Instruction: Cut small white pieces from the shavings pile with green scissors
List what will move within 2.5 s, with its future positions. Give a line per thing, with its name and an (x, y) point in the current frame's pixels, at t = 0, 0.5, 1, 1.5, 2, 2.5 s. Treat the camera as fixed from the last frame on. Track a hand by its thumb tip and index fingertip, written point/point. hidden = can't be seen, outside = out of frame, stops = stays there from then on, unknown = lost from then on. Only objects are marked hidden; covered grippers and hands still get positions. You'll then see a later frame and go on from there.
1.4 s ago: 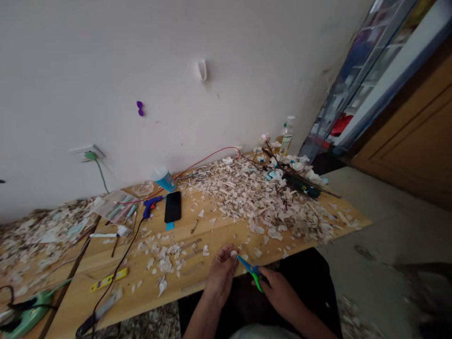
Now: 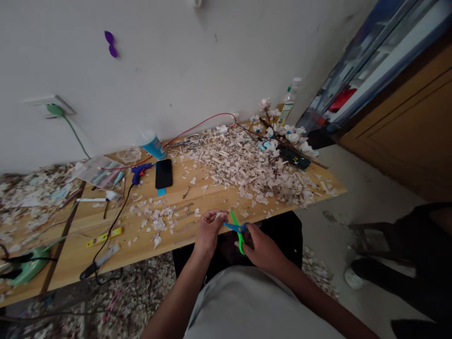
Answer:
left hand: (225, 215)/(220, 213) (231, 219)/(226, 216) (230, 219)/(225, 214) (230, 217)/(225, 216) (235, 225)/(230, 213) (235, 227)/(233, 215)
right hand: (240, 244)/(242, 235) (239, 239)/(242, 236) (239, 237)/(244, 238) (243, 235)/(247, 233) (248, 243)/(250, 240) (250, 244)/(254, 243)

